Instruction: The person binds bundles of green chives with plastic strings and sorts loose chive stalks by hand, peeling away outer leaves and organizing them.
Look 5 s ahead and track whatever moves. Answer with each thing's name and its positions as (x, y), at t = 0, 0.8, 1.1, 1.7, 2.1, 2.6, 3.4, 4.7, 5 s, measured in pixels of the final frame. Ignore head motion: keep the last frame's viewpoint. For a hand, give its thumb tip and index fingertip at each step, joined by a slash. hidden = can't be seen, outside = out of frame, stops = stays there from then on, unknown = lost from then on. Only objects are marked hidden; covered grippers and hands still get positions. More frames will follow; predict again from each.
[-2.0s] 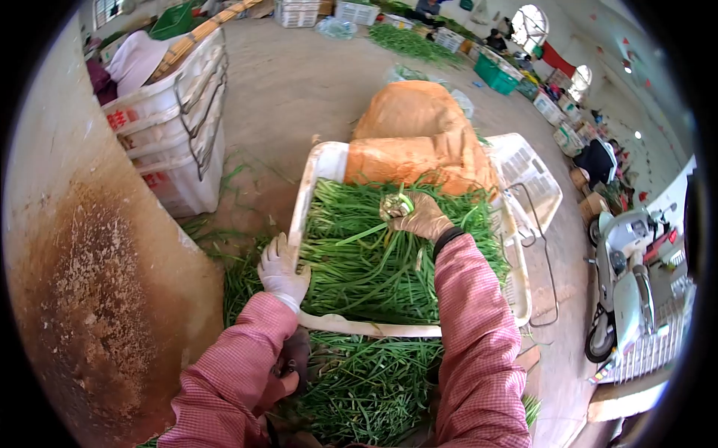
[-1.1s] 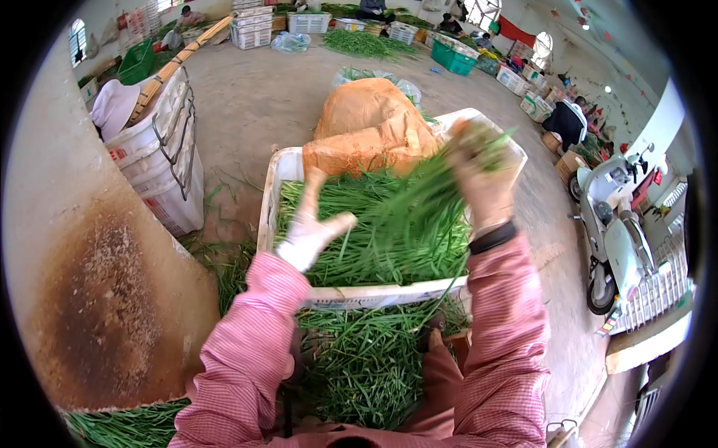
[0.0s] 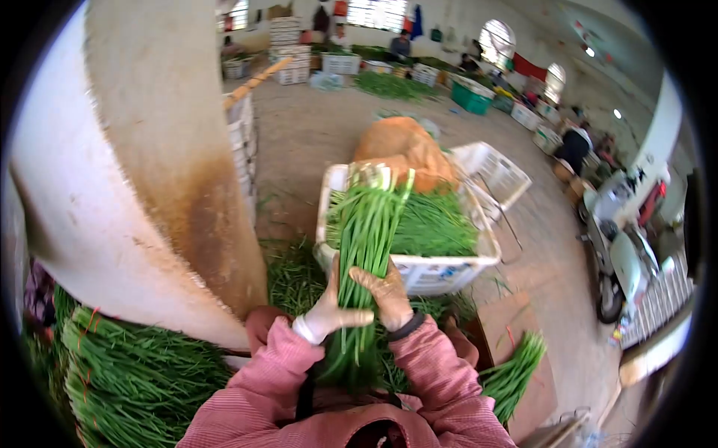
bunch of green chives: (363, 263) (293, 376) (303, 368) (300, 380) (304, 387) (300, 389) (307, 388) (292, 384) (293, 383)
left hand: (366, 319)/(351, 262) (262, 423)/(257, 404) (282, 417)/(264, 397) (254, 418)/(253, 396) (247, 415)/(247, 391) (237, 404)/(249, 382) (249, 408)/(259, 385) (270, 447)/(275, 435) (275, 446)/(278, 433)
right hand: (354, 275)/(364, 246) (426, 299)/(427, 304) (336, 366)/(342, 348) (392, 336)/(404, 320) (344, 371)/(341, 363) (341, 367)/(345, 357) (384, 330)/(377, 333) (342, 365)/(338, 373) (452, 311)/(442, 317)

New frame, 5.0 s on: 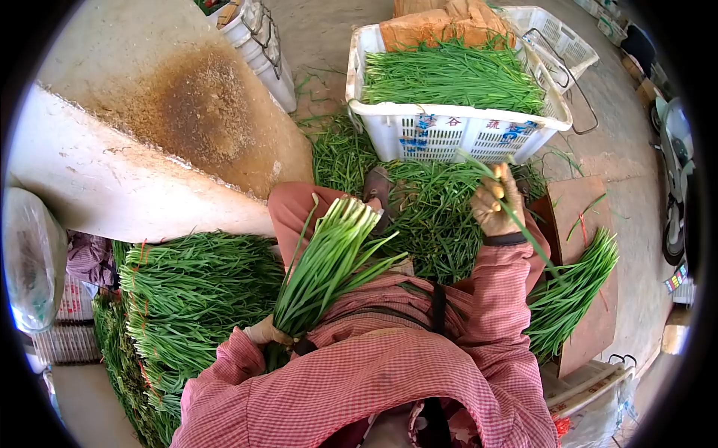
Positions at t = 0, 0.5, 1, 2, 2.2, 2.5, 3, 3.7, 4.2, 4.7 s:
bunch of green chives: (322, 267) (334, 276) (346, 275) (330, 287) (343, 281) (343, 286) (343, 278) (338, 273) (333, 268) (338, 259)
left hand: (296, 344)/(303, 328) (303, 333)/(300, 308) (304, 326)/(294, 295) (274, 314)/(284, 281) (277, 312)/(288, 286) (273, 315)/(288, 288) (289, 333)/(296, 308) (294, 347)/(307, 327) (297, 351)/(312, 332) (298, 344)/(313, 322)
right hand: (508, 168)/(495, 176) (384, 260)/(381, 240) (419, 238)/(416, 221) (364, 236)/(360, 234) (451, 190)/(446, 187) (395, 254)/(395, 242) (418, 204)/(410, 207) (395, 206)/(374, 209) (364, 250)/(370, 260) (469, 187)/(459, 185)

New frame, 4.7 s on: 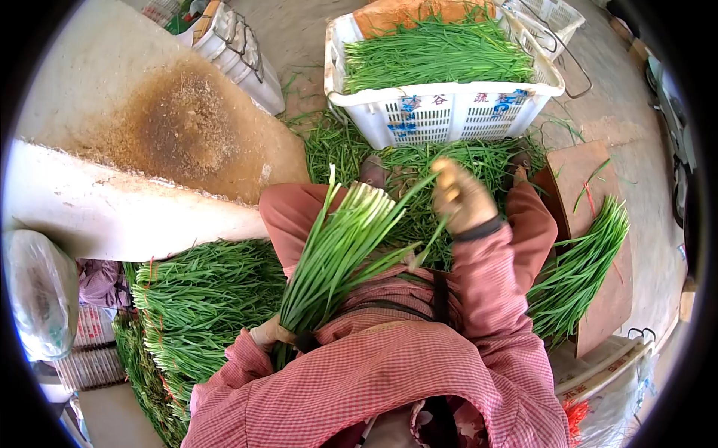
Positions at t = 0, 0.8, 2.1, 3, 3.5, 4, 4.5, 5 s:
bunch of green chives: (333, 255) (381, 245) (374, 242) (378, 251) (377, 230) (376, 237) (380, 249) (296, 143)
left hand: (301, 343)/(314, 321) (311, 335)/(325, 287) (366, 285)/(371, 259) (368, 226)/(381, 218) (393, 216)/(417, 213) (392, 216)/(416, 211) (395, 222)/(425, 223) (229, 26)/(236, 10)
right hand: (453, 166)/(441, 166) (424, 175)/(383, 174) (478, 170)/(500, 149) (403, 208)/(400, 172) (468, 145)/(457, 135) (454, 173)/(461, 156) (400, 188)/(390, 161) (399, 250)/(396, 241)

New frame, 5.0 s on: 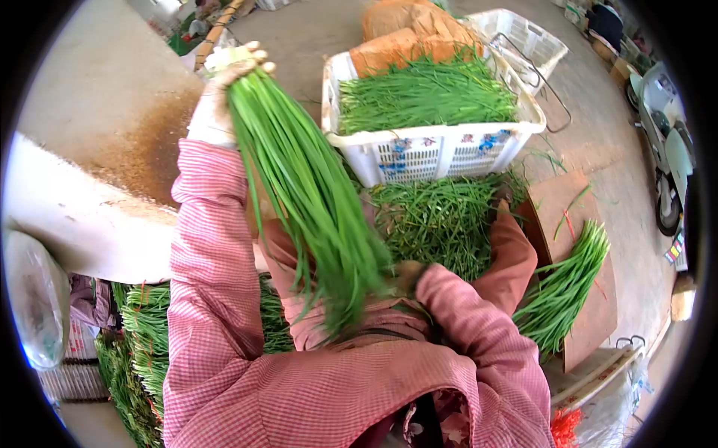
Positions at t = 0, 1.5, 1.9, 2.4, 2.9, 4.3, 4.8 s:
bunch of green chives: (303, 185) (385, 217) (508, 210) (576, 277) (573, 284) stops
left hand: (252, 68)/(258, 51) (350, 167)/(327, 130) (348, 113)/(366, 102) (348, 148)/(351, 141) (333, 142)/(321, 132) (471, 99)/(464, 78) (468, 104)/(466, 54)
right hand: (390, 283)/(388, 275) (377, 270)/(380, 231) (500, 261)/(500, 227) (586, 268)/(602, 270) (594, 226)/(620, 221) (484, 83)/(512, 76) (460, 81)/(488, 56)

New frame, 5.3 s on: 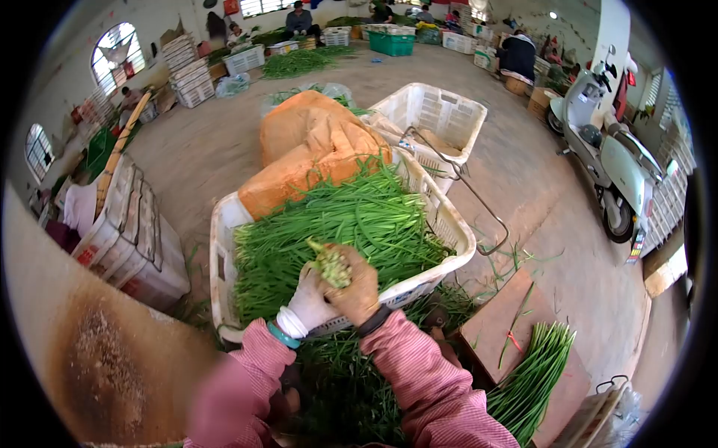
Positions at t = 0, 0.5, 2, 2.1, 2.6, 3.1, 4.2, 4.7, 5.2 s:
bunch of green chives: (331, 269) outside outside outside outside outside outside outside outside
left hand: (348, 306)/(344, 266) outside/(77, 367) outside outside outside outside outside outside outside

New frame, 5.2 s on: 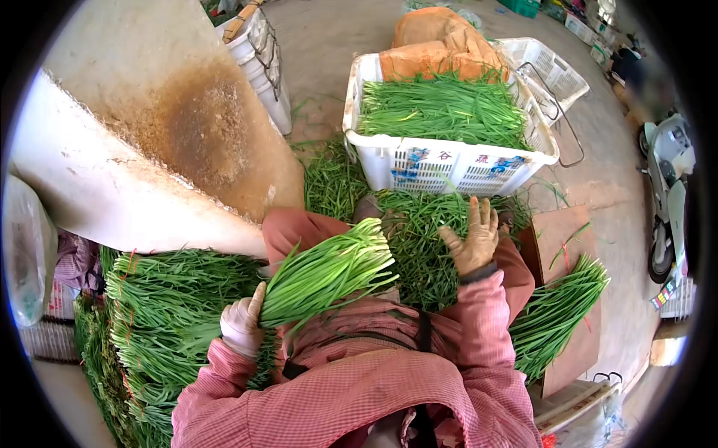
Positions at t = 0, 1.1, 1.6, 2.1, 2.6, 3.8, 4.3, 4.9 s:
bunch of green chives: (320, 278) (342, 300) (337, 292) (340, 289) (335, 280) (385, 269) (383, 272) (395, 271)
left hand: (262, 317)/(264, 284) (299, 364)/(309, 338) (302, 354)/(304, 336) (305, 352)/(308, 329) (305, 348)/(306, 322) (351, 311)/(375, 286) (353, 314)/(368, 296) (366, 324)/(380, 300)
right hand: (438, 225)/(451, 212) (413, 203)/(411, 217) (364, 256)/(357, 245) (530, 197)/(535, 200) (416, 297)/(416, 314) (453, 203)/(438, 199) (454, 201)/(439, 211) (436, 261)/(418, 215)

